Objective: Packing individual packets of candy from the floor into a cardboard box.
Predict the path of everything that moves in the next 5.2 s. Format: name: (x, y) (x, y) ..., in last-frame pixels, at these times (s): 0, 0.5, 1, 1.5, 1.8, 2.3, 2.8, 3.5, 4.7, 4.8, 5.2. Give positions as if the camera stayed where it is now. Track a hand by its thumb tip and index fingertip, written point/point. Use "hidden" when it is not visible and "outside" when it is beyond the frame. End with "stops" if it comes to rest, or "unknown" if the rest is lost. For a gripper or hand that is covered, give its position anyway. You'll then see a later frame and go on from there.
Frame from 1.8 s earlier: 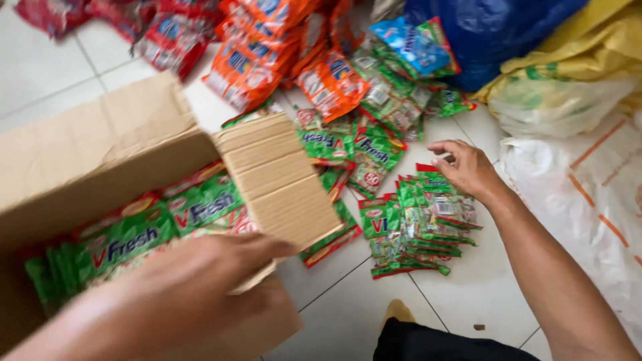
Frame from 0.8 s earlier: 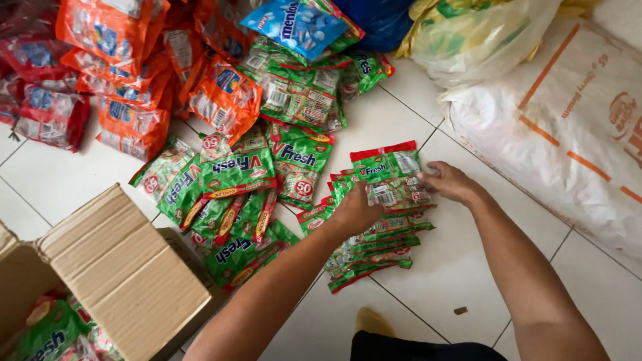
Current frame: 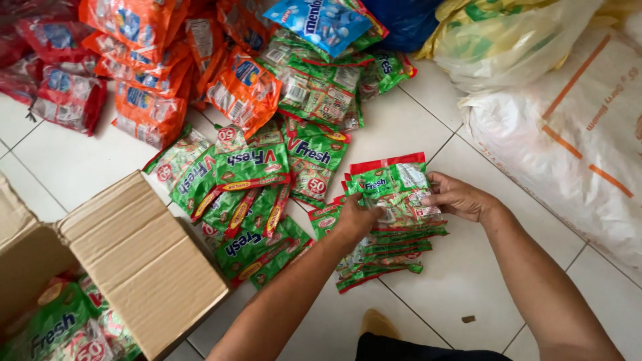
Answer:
green V Fresh candy packet: (395, 194) (378, 176) (328, 182) (198, 243) (239, 205) (299, 170) (81, 282) outside (160, 343) (162, 341) (148, 345)
left hand: (384, 210)/(363, 195) (369, 200)/(352, 177) (318, 231)/(276, 188) (179, 246)/(149, 199) (239, 244)/(210, 187) (74, 276)/(49, 213) outside outside outside outside outside/(161, 355)
right hand: (422, 199)/(413, 184) (410, 179)/(394, 162) (377, 196)/(357, 153) (267, 236)/(270, 160) (267, 246)/(267, 194) (337, 186)/(309, 164) (194, 257)/(172, 257) (65, 360)/(64, 340) (180, 335)/(196, 329) (181, 336)/(198, 329) outside

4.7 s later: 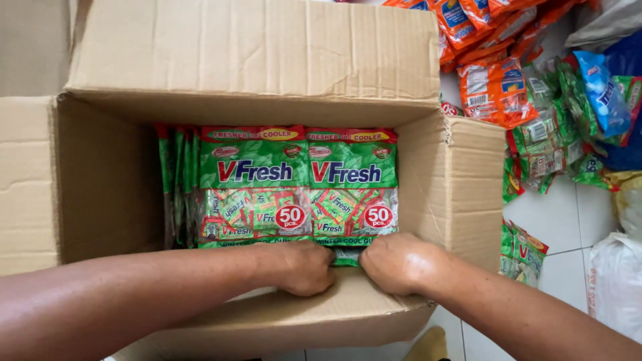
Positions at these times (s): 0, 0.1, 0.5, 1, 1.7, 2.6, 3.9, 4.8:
green V Fresh candy packet: (345, 258) (347, 257) (346, 255) (404, 268) hidden hidden hidden hidden
green V Fresh candy packet: (521, 256) (521, 256) (521, 256) (521, 256) (521, 256) (487, 272) (555, 275) outside
left hand: (330, 276)/(323, 272) (345, 277)/(325, 270) (354, 273)/(333, 265) (398, 288)/(380, 260) (571, 344)/(571, 298) (498, 291)/(486, 259) (553, 306)/(551, 294) outside/(598, 348)
right hand: (377, 269)/(385, 271) (377, 270)/(385, 272) (383, 270)/(365, 260) (540, 301)/(519, 279) (550, 285)/(544, 268) (504, 300)/(493, 287) (587, 320)/(568, 287) (611, 310)/(635, 279)

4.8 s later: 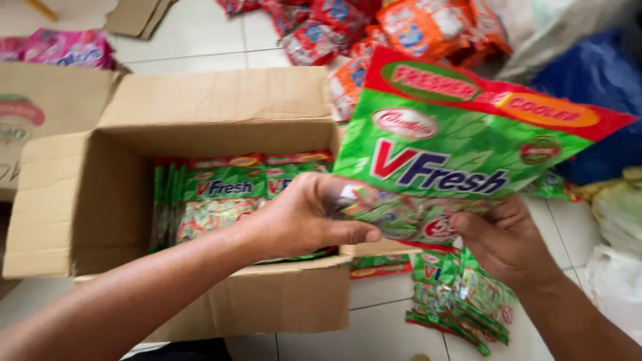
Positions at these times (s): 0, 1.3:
green V Fresh candy packet: (449, 155) (276, 223)
left hand: (374, 237)/(390, 212) (216, 229)/(213, 229)
right hand: (457, 222)/(456, 193) (298, 218)/(288, 211)

